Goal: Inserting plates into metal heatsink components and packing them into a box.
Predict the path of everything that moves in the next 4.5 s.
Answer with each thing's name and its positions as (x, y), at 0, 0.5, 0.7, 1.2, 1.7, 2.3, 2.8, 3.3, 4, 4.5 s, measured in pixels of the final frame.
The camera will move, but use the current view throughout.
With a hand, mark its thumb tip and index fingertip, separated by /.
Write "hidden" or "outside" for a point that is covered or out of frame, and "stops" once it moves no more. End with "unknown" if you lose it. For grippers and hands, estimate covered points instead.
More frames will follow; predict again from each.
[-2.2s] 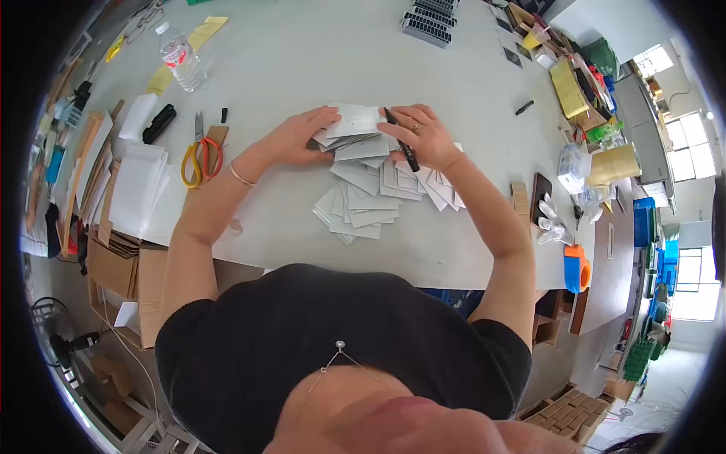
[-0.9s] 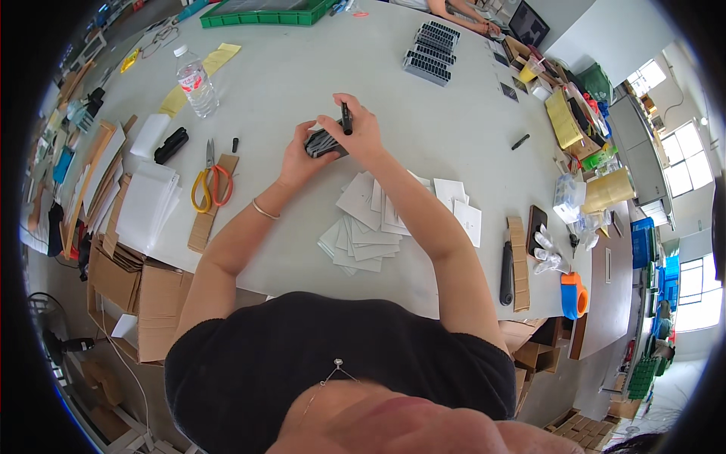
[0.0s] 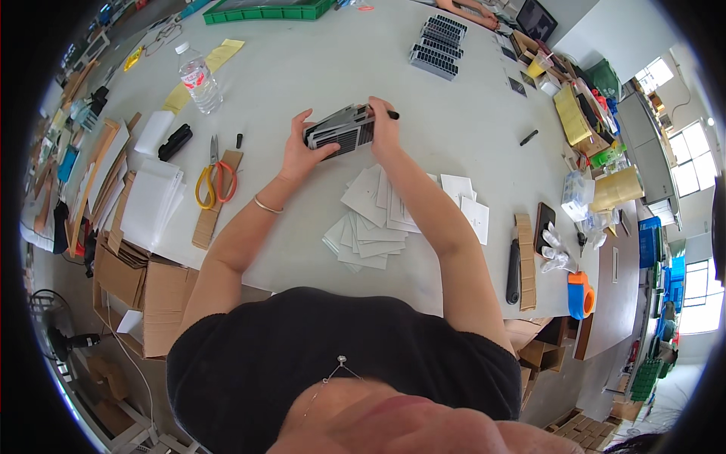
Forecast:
black marker pen: (386, 113) (353, 116) (341, 119) (490, 179) (493, 186) stops
stack of dark striped plates with white backs: (339, 132) (323, 137) (319, 133) (327, 139) (325, 137) (330, 139) (336, 135) (343, 138) (341, 138) (346, 129)
left hand: (337, 148)/(308, 111) (332, 148)/(293, 109) (324, 138)/(291, 110) (334, 149)/(302, 111) (331, 149)/(302, 112) (336, 153)/(309, 114) (345, 154)/(318, 113) (345, 155)/(335, 118) (347, 159)/(318, 103) (346, 155)/(310, 97)
right hand: (369, 101)/(367, 101) (328, 118)/(340, 103) (315, 127)/(336, 99) (491, 179)/(488, 162) (469, 244)/(467, 193) (445, 229)/(451, 179) (459, 230)/(457, 186) (488, 173)/(480, 162) (367, 115)/(365, 110) (372, 90)/(356, 104)

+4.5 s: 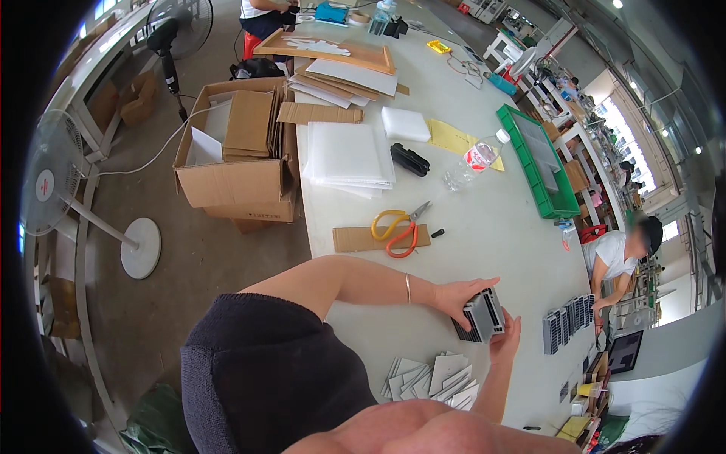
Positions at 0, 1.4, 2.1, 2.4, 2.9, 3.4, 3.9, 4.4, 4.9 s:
stack of dark striped plates with white backs: (481, 316) (459, 312) (450, 314) (440, 313) (436, 304) stops
left hand: (463, 329)/(497, 276) (477, 308)/(488, 295) (467, 312)/(475, 302) (458, 317)/(465, 305) (450, 306)/(460, 297) stops
right hand: (519, 317)/(501, 307) (481, 323)/(474, 313) (442, 323)/(467, 317) (442, 326)/(461, 315) (441, 307)/(447, 297) (445, 309)/(449, 299) (448, 317)/(468, 302) (433, 312)/(456, 304) (433, 311)/(455, 304)

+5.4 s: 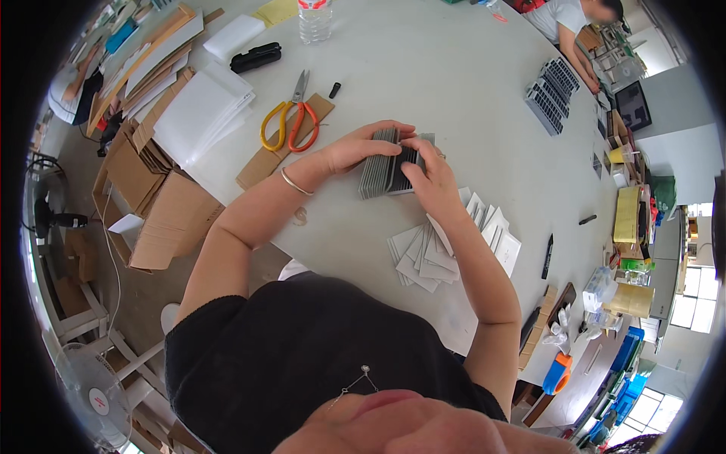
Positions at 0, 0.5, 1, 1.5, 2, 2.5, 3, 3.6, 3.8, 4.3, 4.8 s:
stack of dark striped plates with white backs: (391, 162) (389, 163) (388, 163) (390, 164) (391, 162) (393, 162) (400, 159) (394, 160) (389, 160) (390, 161) (411, 139)
small batch of white-backed plates: hidden hidden hidden hidden hidden (359, 175) (348, 173) (344, 179) stops
left hand: (398, 149)/(414, 133) (398, 147)/(413, 136) (396, 148)/(412, 137) (397, 149)/(413, 135) (400, 151)/(412, 133) (382, 159)/(397, 132) (363, 158)/(377, 135) (371, 170)/(402, 125) (370, 175)/(407, 122) (374, 177)/(409, 123) (394, 155)/(404, 108)
right hand: (395, 165)/(406, 143) (383, 167)/(403, 149) (383, 167)/(404, 149) (400, 166)/(399, 137) (373, 175)/(394, 143) (373, 174)/(396, 143) (376, 172)/(397, 145) (374, 173)/(397, 133) (374, 189)/(417, 137) (372, 196)/(411, 142) (421, 163)/(427, 109)

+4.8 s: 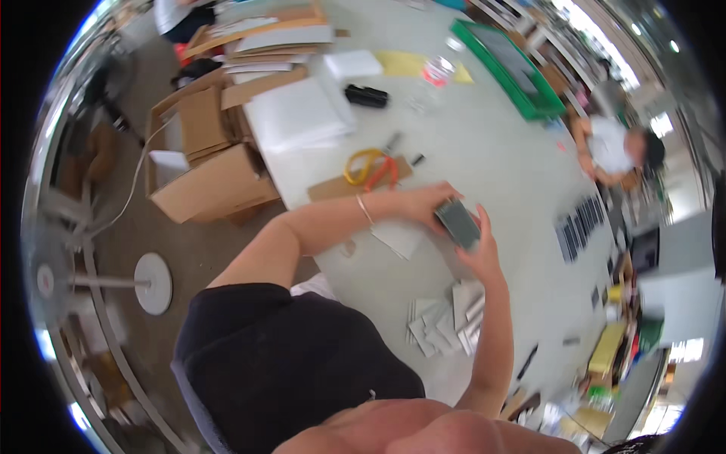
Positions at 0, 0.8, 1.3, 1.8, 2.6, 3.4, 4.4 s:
stack of dark striped plates with white backs: (457, 224) (454, 207) (492, 360) outside (361, 448) hidden hidden
left hand: (437, 231)/(461, 196) (445, 224)/(459, 194) (493, 337)/(499, 316) (505, 279)/(510, 279) (487, 190)/(488, 186) (465, 187)/(469, 184) (382, 232)/(421, 209)
right hand: (457, 246)/(479, 204) (452, 226)/(469, 210) (491, 378)/(499, 351) outside (352, 443)/(366, 448) (358, 439)/(381, 448) (478, 346)/(507, 313)

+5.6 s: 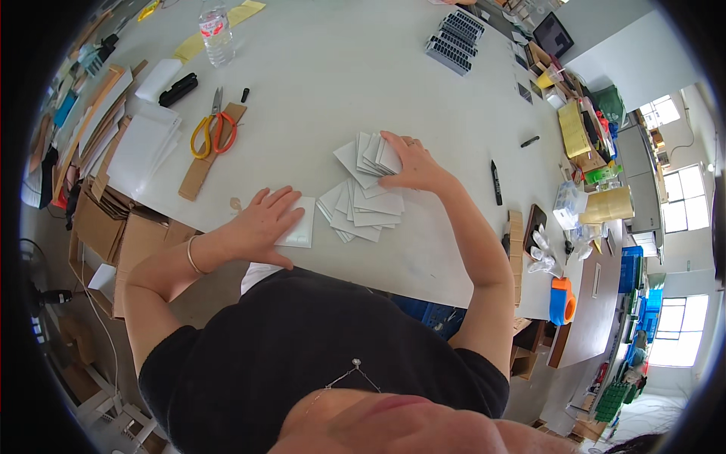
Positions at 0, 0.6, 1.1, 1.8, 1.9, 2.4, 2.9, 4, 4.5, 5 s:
pile of white-backed striped plates: (369, 176) (364, 178) (354, 180) (372, 176) (365, 179) (365, 182) (371, 133) stops
small batch of white-backed plates: (295, 222) (290, 237) (357, 133) (367, 148) (367, 149) hidden hidden hidden hidden hidden
left hand: (286, 260)/(299, 214) (266, 245)/(291, 230) (333, 140)/(358, 127) (353, 162)/(371, 147) (353, 163)/(371, 147) (362, 153)/(377, 141) (366, 106)/(370, 113) (360, 152)/(368, 98) (366, 150)/(351, 84) (370, 151)/(349, 86)
right hand: (385, 183)/(385, 135) (371, 167)/(376, 127) (357, 180)/(371, 135) (397, 189)/(408, 157) (393, 219)/(401, 171) (396, 218)/(395, 178) (388, 149)/(413, 121) (395, 128)/(413, 107) (402, 128)/(402, 106) (400, 121)/(398, 108)

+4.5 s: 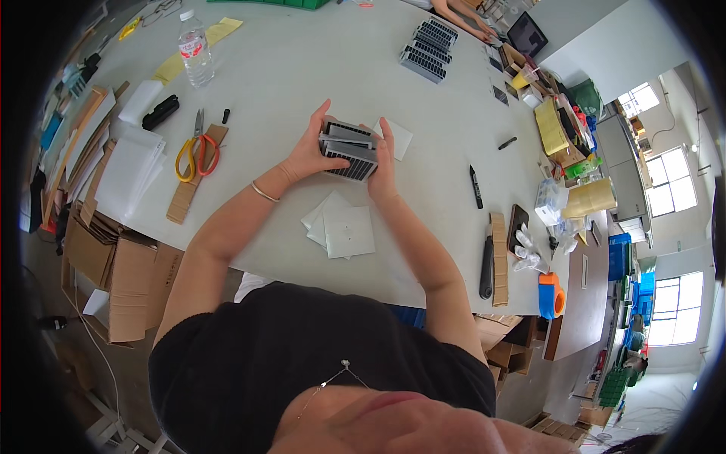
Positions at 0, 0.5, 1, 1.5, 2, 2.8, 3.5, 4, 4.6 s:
pile of white-backed striped plates: (348, 150) (349, 151) (356, 151) (354, 152) (346, 150) (331, 162) (327, 162) (334, 159) (334, 159)
single white-backed striped plate: (395, 138) (395, 138) (389, 138) (364, 131) (353, 126) hidden hidden hidden hidden
left hand: (347, 164)/(330, 100) (351, 166)/(328, 103) (360, 167)/(341, 105) (354, 167)/(339, 107) (345, 150)/(336, 110) (334, 138)/(341, 122) stops
right hand: (381, 142)/(380, 119) (379, 135)/(376, 121) (389, 152)/(399, 127) (381, 129)/(377, 127) (381, 138)/(367, 129) (347, 147)/(349, 140) (337, 154)/(339, 136) (340, 152)/(342, 139) (334, 160)/(344, 141)

